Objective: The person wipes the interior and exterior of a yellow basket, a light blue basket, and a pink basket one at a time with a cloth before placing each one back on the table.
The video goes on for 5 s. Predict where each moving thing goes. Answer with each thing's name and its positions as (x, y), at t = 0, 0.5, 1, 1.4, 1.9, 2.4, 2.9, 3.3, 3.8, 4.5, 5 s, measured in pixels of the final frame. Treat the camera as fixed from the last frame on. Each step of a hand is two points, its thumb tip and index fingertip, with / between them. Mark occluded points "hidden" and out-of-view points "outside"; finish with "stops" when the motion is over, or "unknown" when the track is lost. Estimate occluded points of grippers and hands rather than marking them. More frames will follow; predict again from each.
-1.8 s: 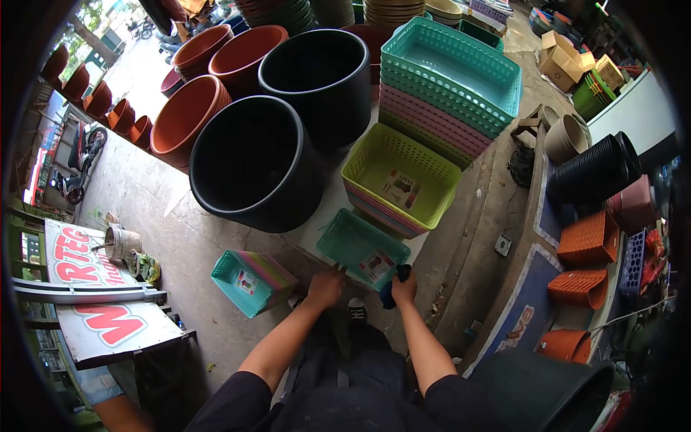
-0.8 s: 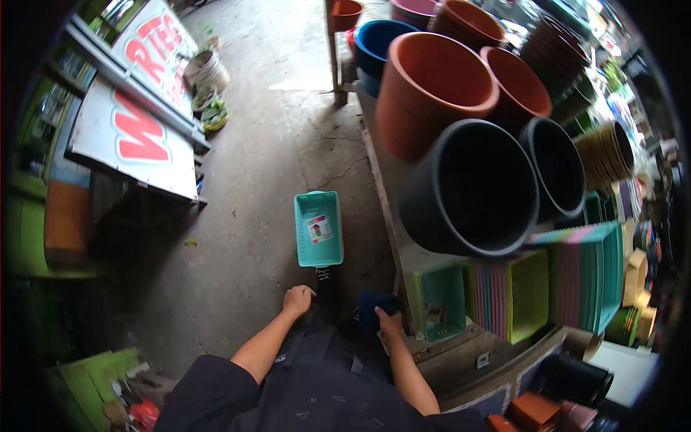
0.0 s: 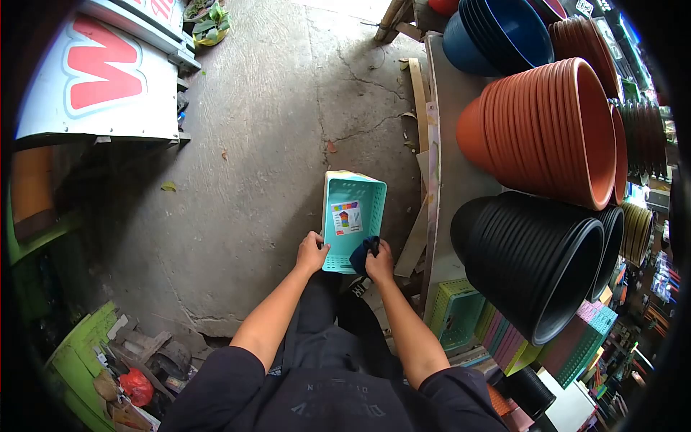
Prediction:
dark blue cloth: (363, 255) (371, 294) (450, 388) (438, 397) (472, 413) (499, 413) (443, 421) outside outside (512, 383) (438, 422)
light blue perforated basket: (352, 224) (357, 243) (401, 332) (449, 404) (456, 417) (475, 420) (468, 399) (480, 384) (465, 392) (464, 413) (474, 402)
left hand: (328, 246)/(319, 242) (330, 252)/(320, 248) (367, 378)/(368, 321) outside/(399, 408) outside/(424, 419) outside/(451, 423) outside/(442, 407) outside/(437, 395) (433, 428)/(430, 391) outside/(453, 411) outside/(459, 407)
right hand: (371, 250)/(374, 241) (386, 296)/(389, 277) (455, 390)/(466, 375) (402, 410)/(409, 406) (426, 419)/(463, 423) (473, 417)/(526, 406) outside/(431, 422) outside outside/(486, 431) (481, 395)/(504, 385) outside/(415, 420)

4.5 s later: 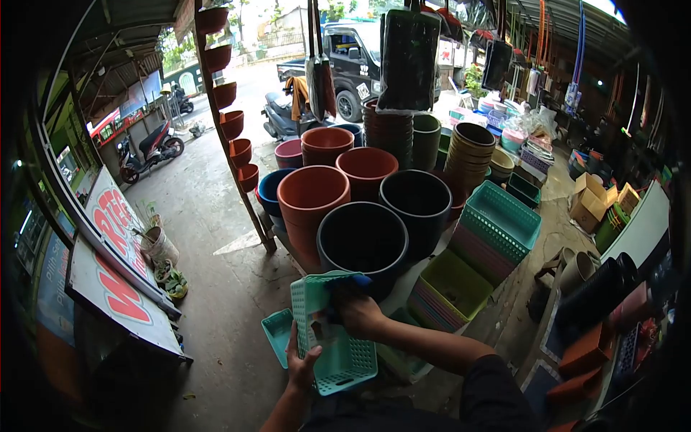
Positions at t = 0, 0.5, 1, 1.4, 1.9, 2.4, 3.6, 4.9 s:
dark blue cloth: (345, 293) (338, 359) (368, 360) (372, 334) (383, 321) (342, 345) (412, 342) (372, 330)
light blue perforated basket: (335, 333) (323, 316) (343, 353) (341, 355) (352, 351) (339, 343) (349, 318) (330, 333)
left hand: (320, 350)/(301, 323) (309, 336)/(289, 312) (345, 374)/(330, 348) (339, 365)/(333, 365) (342, 375)/(330, 370) (315, 353)/(322, 347) (290, 321)/(308, 311) (278, 314)/(300, 305)
right hand: (341, 318)/(330, 295) (327, 378)/(328, 372) (369, 382)/(348, 370) (370, 376)/(360, 335) (371, 341)/(370, 315) (334, 377)/(323, 341) (391, 365)/(397, 354) (359, 359)/(362, 324)

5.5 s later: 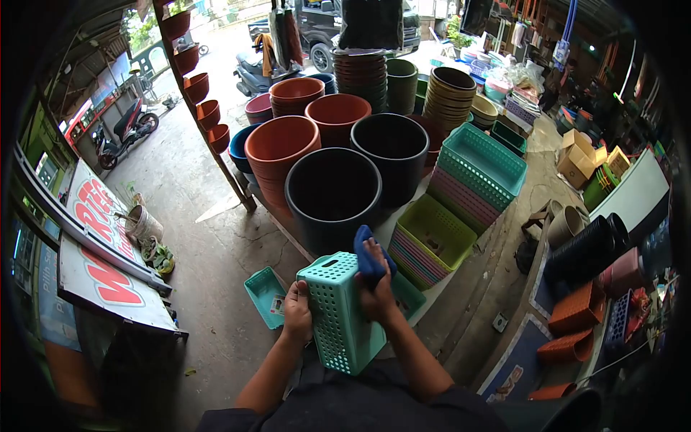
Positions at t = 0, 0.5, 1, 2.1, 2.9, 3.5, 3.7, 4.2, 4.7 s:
dark blue cloth: (368, 259) (413, 317) (391, 336) (412, 324) (412, 317) (405, 328) (406, 328) (405, 325) (320, 288)
light blue perforated basket: (341, 313) (357, 299) (358, 300) (392, 289) stops
left hand: (298, 282)/(314, 280) (370, 330)/(371, 319) (357, 339)/(367, 332) (355, 276)/(357, 269) (355, 281)/(358, 275) (354, 285)/(358, 277) (355, 284)/(358, 276) (362, 290)/(359, 281) (311, 269)/(312, 278)
right hand: (357, 279)/(365, 252) (418, 303)/(421, 298) (390, 330)/(403, 326) (413, 314)/(421, 316) (409, 318)/(419, 312) (408, 319)/(415, 316) (408, 318)/(415, 316) (406, 318)/(411, 320) (320, 279)/(314, 282)

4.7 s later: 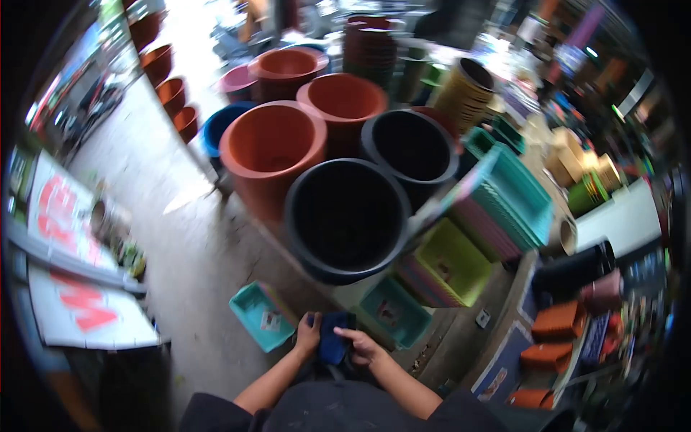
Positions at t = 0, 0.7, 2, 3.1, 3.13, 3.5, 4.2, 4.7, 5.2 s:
dark blue cloth: (335, 337) (285, 328) (288, 341) (266, 312) (264, 312) (249, 274) (244, 292) (248, 331) (238, 286)
light blue perforated basket: (261, 316) (259, 315) (251, 312) (265, 301) (266, 303) (269, 316) (255, 298) (237, 286) (287, 309)
left hand: (321, 313)/(321, 319) (262, 341)/(256, 337) (270, 338)/(268, 317) (229, 325)/(231, 294) (228, 326)/(231, 294) (232, 342)/(229, 298) (220, 327)/(221, 290) (205, 319)/(213, 289) (247, 331)/(252, 296)
right hand: (337, 332)/(329, 332) (286, 326)/(288, 318) (297, 339)/(300, 322) (266, 341)/(244, 313) (264, 342)/(241, 315) (242, 305)/(222, 271) (244, 323)/(231, 286) (234, 352)/(242, 335) (226, 280)/(228, 278)

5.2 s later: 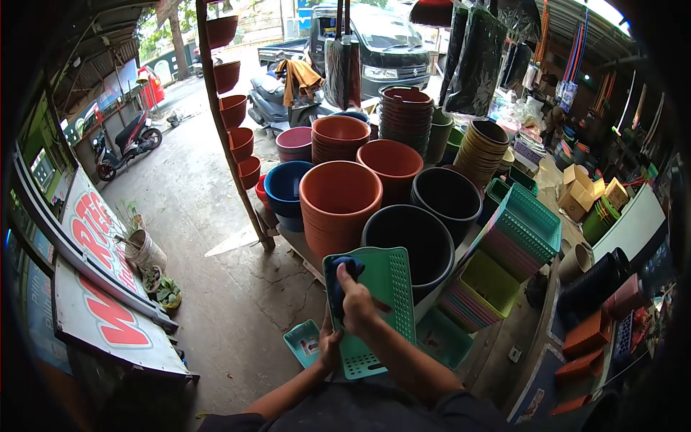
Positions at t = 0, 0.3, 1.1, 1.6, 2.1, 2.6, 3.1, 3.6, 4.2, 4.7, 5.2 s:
dark blue cloth: (342, 281) (345, 284) (368, 332) (361, 342) (381, 302) (336, 314) (320, 320) (324, 314) (372, 324) (437, 317) (452, 279)
light blue perforated basket: (370, 310) (370, 308) (361, 299) (353, 293) (309, 335) (306, 347) (305, 341) (317, 322) (328, 286) (379, 313) (412, 338)
left hand: (336, 329)/(335, 305) (341, 321)/(334, 298) (337, 311)/(328, 286) (329, 310)/(307, 291) (331, 340)/(304, 334) (288, 332)/(285, 346) (295, 319)/(289, 337) (284, 291)/(301, 294) (276, 286)/(297, 276) (324, 290)/(343, 289) (379, 310)/(390, 314)
right hand: (339, 271)/(328, 279) (347, 305)/(348, 274) (371, 356)/(370, 335) (364, 362)/(356, 350) (371, 340)/(372, 310) (333, 350)/(324, 308) (315, 360)/(306, 316) (310, 352)/(297, 323) (356, 346)/(367, 320) (446, 322)/(428, 319) (464, 281)/(443, 280)

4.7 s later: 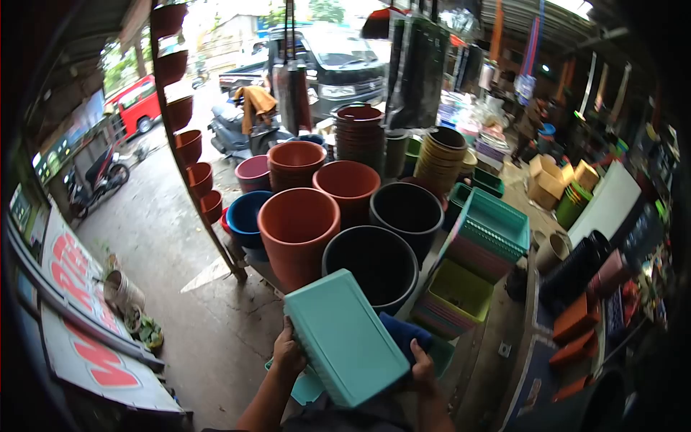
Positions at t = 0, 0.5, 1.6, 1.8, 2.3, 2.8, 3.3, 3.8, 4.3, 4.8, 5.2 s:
dark blue cloth: (404, 335) (413, 297) (445, 369) (466, 371) (457, 387) (455, 370) (453, 369) (450, 371) (454, 376) (401, 389) (336, 382)
light blue perforated basket: (345, 337) (378, 358) (385, 354) (407, 365) (417, 370) (422, 348) (425, 345) (422, 349) stops
left hand: (287, 321)/(306, 318) (340, 336)/(353, 339) (357, 358)/(364, 352) (428, 384)/(428, 377) (425, 396)/(428, 384) (394, 353)/(383, 342) (401, 345)/(392, 335) (396, 353)/(385, 341) (395, 360)/(379, 344) (325, 407)/(311, 404) (293, 419)/(285, 419)
right hand: (413, 339)/(395, 338) (425, 297)/(404, 298) (451, 375)/(448, 363) (476, 362)/(469, 356) (453, 381)/(458, 372) (452, 364)/(460, 356) (452, 362)/(458, 357) (447, 366)/(457, 356) (451, 370)/(459, 363) (397, 387)/(404, 380) (334, 380)/(340, 375)

